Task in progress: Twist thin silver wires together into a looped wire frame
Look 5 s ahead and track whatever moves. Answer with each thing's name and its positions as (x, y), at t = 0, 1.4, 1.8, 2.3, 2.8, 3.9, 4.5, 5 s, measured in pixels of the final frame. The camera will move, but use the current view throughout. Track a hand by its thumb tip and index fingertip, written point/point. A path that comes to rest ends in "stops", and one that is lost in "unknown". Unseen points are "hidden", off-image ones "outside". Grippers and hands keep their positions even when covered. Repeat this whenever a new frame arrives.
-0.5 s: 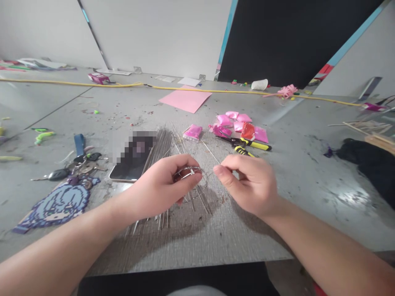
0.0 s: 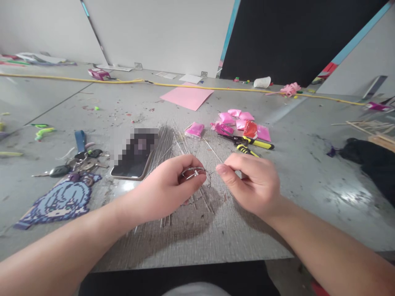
right hand: (218, 169)/(230, 182) (212, 178)/(218, 183) (209, 182)/(222, 192) (211, 185)/(214, 190) (209, 188)/(210, 185) (214, 186)/(214, 191) (209, 184)/(228, 196) (210, 180)/(231, 194)

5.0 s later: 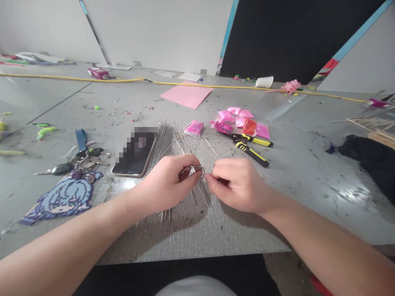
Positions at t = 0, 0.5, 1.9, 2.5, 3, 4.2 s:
left hand: (199, 173)/(196, 179) (200, 178)/(198, 181) stops
right hand: (209, 177)/(229, 190) (206, 185)/(221, 194) (204, 192)/(211, 195) stops

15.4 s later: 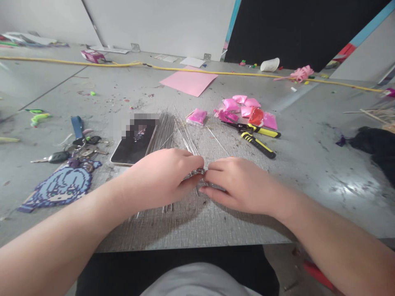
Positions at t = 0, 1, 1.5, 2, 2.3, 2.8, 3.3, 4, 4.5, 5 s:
looped silver wire frame: (198, 173) (197, 174) (198, 174) (198, 173) (198, 169) (198, 158) (197, 159) stops
left hand: (197, 177)/(192, 180) (196, 179)/(189, 180) (197, 179)/(191, 179) (196, 177)/(189, 181) (198, 172)/(191, 178) (201, 162)/(189, 169) (201, 162)/(188, 170) (200, 163)/(188, 171) (200, 164)/(188, 170) (199, 167)/(189, 171)
right hand: (204, 190)/(211, 189) (205, 191)/(212, 190) (205, 193)/(211, 190) (205, 192)/(212, 189) (205, 189)/(212, 187) (209, 174)/(208, 155) (207, 173)/(206, 157) (206, 172)/(204, 158) (207, 173)/(205, 158) (208, 175)/(205, 163)

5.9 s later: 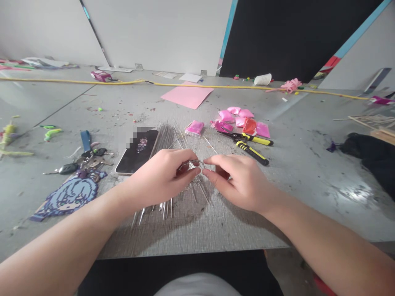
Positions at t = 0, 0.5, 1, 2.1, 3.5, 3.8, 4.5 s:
right hand: (207, 174)/(205, 169) (205, 176)/(205, 166) (207, 173)/(211, 177) (203, 183)/(209, 184) (202, 187)/(209, 188) (203, 183)/(215, 188) (203, 184)/(215, 187)

